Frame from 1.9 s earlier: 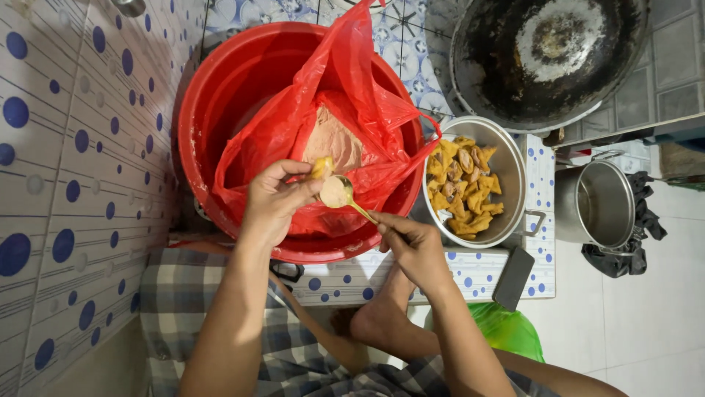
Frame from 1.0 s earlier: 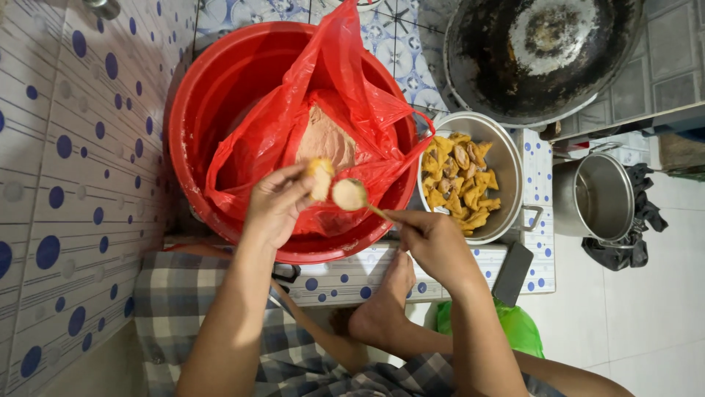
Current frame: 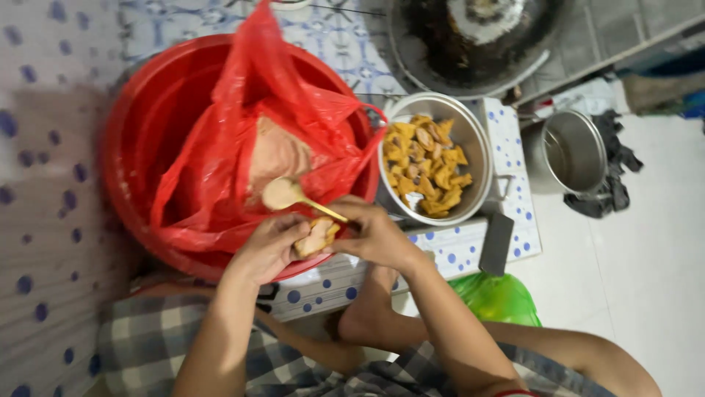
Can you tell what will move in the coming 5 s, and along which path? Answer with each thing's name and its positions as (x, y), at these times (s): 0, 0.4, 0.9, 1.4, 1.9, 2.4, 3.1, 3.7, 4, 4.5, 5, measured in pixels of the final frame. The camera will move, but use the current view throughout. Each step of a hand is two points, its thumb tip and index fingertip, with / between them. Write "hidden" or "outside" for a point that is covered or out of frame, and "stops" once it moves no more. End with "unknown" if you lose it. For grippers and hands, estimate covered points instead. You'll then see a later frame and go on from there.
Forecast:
gold spoon: (305, 201) (342, 182) (430, 178) (564, 155) (555, 156) (475, 139) (403, 144) (324, 170) (306, 164) hidden hidden
fried tofu piece: (316, 237) (347, 216) (414, 197) (417, 195) stops
fried tofu piece: hidden hidden hidden hidden (427, 195) (451, 176) (385, 182) (310, 213) (294, 207) (248, 188) (245, 186)
left hand: (312, 223)/(317, 221) (294, 203)/(322, 210) (302, 210)/(312, 206) (419, 199)/(430, 197) (426, 199)/(423, 196) (445, 169)/(440, 168) (383, 179)/(381, 174) (306, 214)/(304, 205) (289, 206)/(287, 197) (245, 192)/(240, 181) (242, 191)/(237, 179)
right hand: (324, 251)/(317, 213) (352, 229)/(353, 198) (426, 204)/(436, 192) (535, 172)/(543, 167) (530, 172)/(536, 166) (454, 174)/(464, 157) (391, 179)/(394, 173) (315, 208)/(317, 198) (300, 201)/(301, 192) (308, 158)/(302, 150) (305, 172)/(307, 177)

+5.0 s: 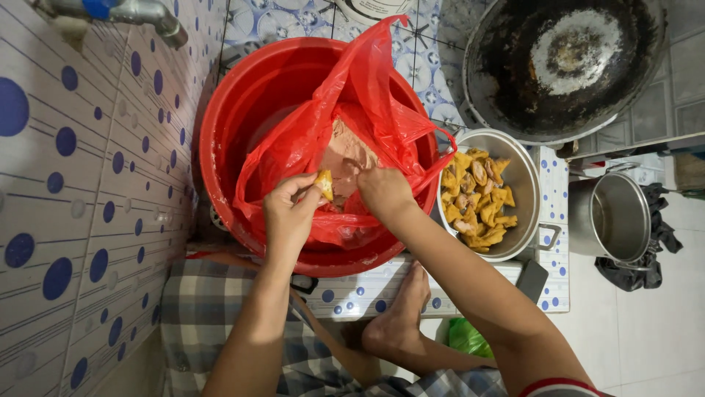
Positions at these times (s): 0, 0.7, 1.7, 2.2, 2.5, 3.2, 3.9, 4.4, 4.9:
gold spoon: hidden (359, 183) (369, 196) (368, 204) (367, 207) (397, 193) (388, 231) (391, 214) (389, 195)
fried tofu piece: (324, 184) (324, 183) (340, 196) (340, 197) (338, 196) (331, 180) (344, 189) (354, 211) (364, 227)
left hand: (321, 188)/(318, 176) (321, 187)/(318, 175) (334, 192)/(332, 187) (329, 194)/(328, 194) (325, 191)/(326, 189) (321, 180)/(317, 174) (339, 190)/(334, 178) (353, 212)/(353, 189) (357, 221)/(365, 215)
right hand: (371, 182)/(370, 187) (377, 195)/(368, 194) (381, 225)/(377, 208) (394, 235)/(382, 216) (394, 239)/(382, 220) (408, 226)/(402, 209) (417, 252)/(404, 238) (417, 240)/(407, 224) (387, 244)/(396, 202)

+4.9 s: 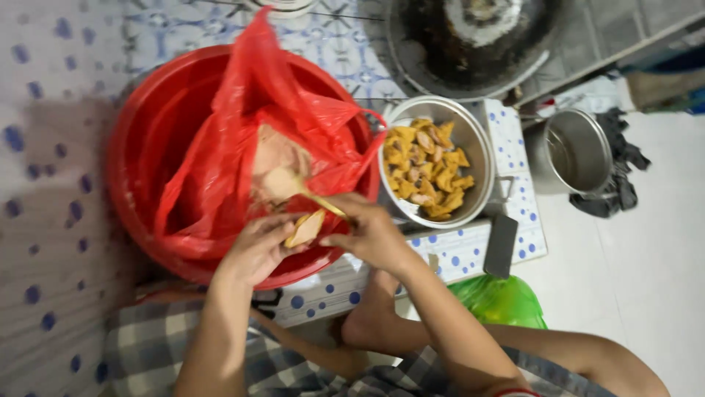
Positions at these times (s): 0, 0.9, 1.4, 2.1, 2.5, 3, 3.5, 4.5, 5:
gold spoon: (307, 194) (486, 133) (494, 137) (555, 101) (546, 95) (500, 92) (332, 163) (292, 187) (286, 191)
fried tofu piece: hidden hidden (409, 190) hidden hidden (407, 144) (334, 196) (297, 221) (290, 224)
left hand: (296, 225)/(304, 217) (280, 217)/(293, 207) (343, 224)/(348, 212) (389, 199)/(383, 207) (395, 200)/(391, 207) (397, 133)/(395, 127) (312, 190)/(311, 179) (303, 236)/(291, 208) (292, 224)/(293, 213)
right hand: (318, 243)/(315, 199) (468, 151)/(476, 153) (481, 147)/(485, 150) (534, 119)/(536, 115) (529, 114)/(531, 110) (479, 124)/(481, 117) (343, 201)/(338, 193) (290, 231)/(294, 217) (299, 224)/(295, 219)

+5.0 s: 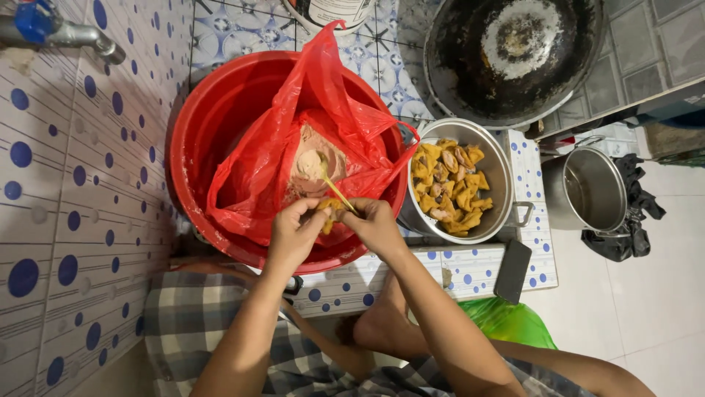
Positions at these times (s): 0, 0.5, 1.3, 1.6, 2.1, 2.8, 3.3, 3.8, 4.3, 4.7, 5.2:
gold spoon: (329, 183) (340, 179) (342, 178) (335, 180) (324, 183) (329, 188) (324, 202) (331, 207) (340, 204) (346, 201) (341, 219)
fried tofu piece: (329, 214) (331, 219) (306, 200) (292, 190) (291, 188) (290, 189) (302, 197) (305, 202) (292, 189) (296, 185) (311, 198)
left hand: (332, 214)/(334, 204) (333, 217)/(329, 200) (312, 205)/(307, 194) (293, 193)/(285, 185) (291, 189)/(283, 181) (286, 186)/(283, 177) (295, 192)/(295, 190) (294, 196)/(299, 195) (280, 189)/(281, 184) (292, 188)/(283, 172) (309, 207)/(299, 184)
right hand: (338, 215)/(334, 210) (339, 206)/(337, 202) (362, 197)/(352, 189) (348, 177)/(341, 169) (341, 185)/(340, 189) (351, 212)/(344, 201) (346, 228)/(335, 212) (355, 232)/(342, 217) (371, 234)/(355, 214) (366, 223)/(357, 210) (368, 236)/(356, 227)

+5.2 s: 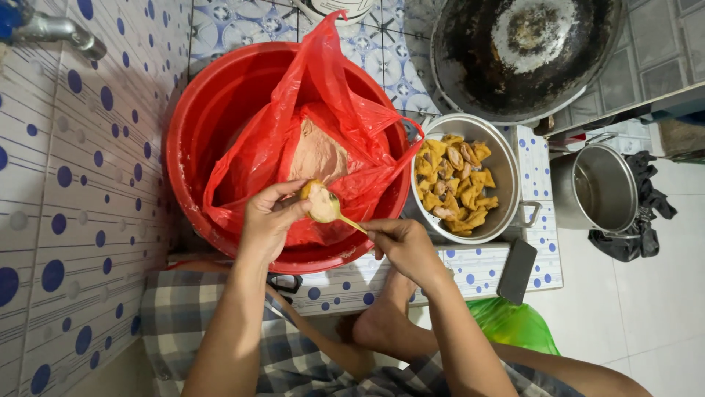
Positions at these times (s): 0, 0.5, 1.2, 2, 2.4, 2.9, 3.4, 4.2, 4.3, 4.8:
gold spoon: (343, 217) (347, 205) (349, 199) (350, 197) (473, 177) (481, 191) (589, 193) (504, 174) (479, 175) (367, 192)
fried tofu piece: (313, 195) (317, 195) (322, 208) (347, 234) (460, 195) (455, 211) hidden hidden hidden hidden
fried tofu piece: hidden hidden hidden hidden hidden hidden hidden (471, 192) (462, 204) (366, 232)
left hand: (310, 205)/(300, 181) (314, 200)/(305, 178) (320, 207)/(317, 191) (338, 224)/(348, 224) (307, 206)/(322, 202) (372, 210)/(377, 202) (451, 225)/(446, 224) (460, 203)/(472, 189) (447, 209)/(462, 194) (372, 246)/(358, 221)
right hand: (370, 236)/(358, 226) (373, 229)/(361, 218) (378, 223)/(365, 209) (356, 247)/(358, 219) (456, 196)/(464, 187) (464, 206)/(482, 198) (560, 205)/(571, 202) (493, 183)/(475, 195) (474, 194)/(465, 197) (376, 235)/(369, 223)

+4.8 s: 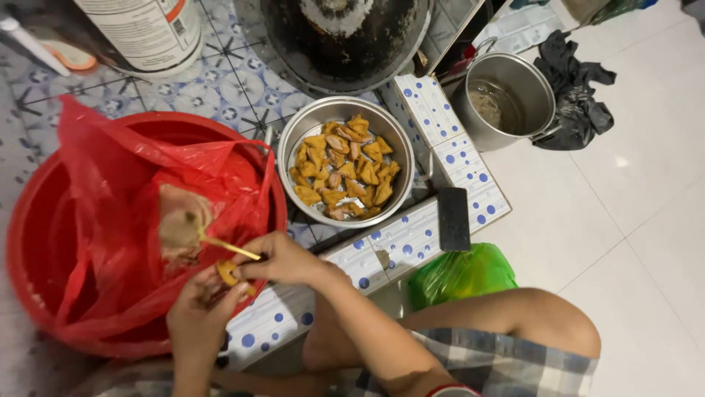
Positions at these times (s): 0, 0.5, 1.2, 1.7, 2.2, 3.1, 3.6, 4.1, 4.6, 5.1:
gold spoon: (209, 239) (151, 317) (92, 377) (44, 366) (118, 327) (189, 235) (199, 215) (202, 230) (209, 240) (236, 278)
fried tofu piece: (231, 275) (178, 355) outside (120, 376) (162, 361) (188, 289) (166, 293) (164, 293) (159, 290) (197, 301)
left hand: (243, 286)/(223, 267) (170, 354)/(161, 339) (139, 390)/(138, 383) (107, 372)/(97, 376) (153, 359)/(149, 357) (183, 291)/(179, 287) (164, 300)/(158, 293) (158, 300)/(154, 294) (149, 295)/(151, 289) (183, 306)/(188, 298)
right hand: (240, 274)/(230, 266) (187, 346)/(174, 341) outside/(145, 396) (120, 377)/(107, 370) (157, 365)/(159, 354) (210, 251)/(207, 247) (218, 220)/(224, 225) (221, 238)/(225, 235) (243, 245)/(232, 238) (269, 305)/(255, 285)

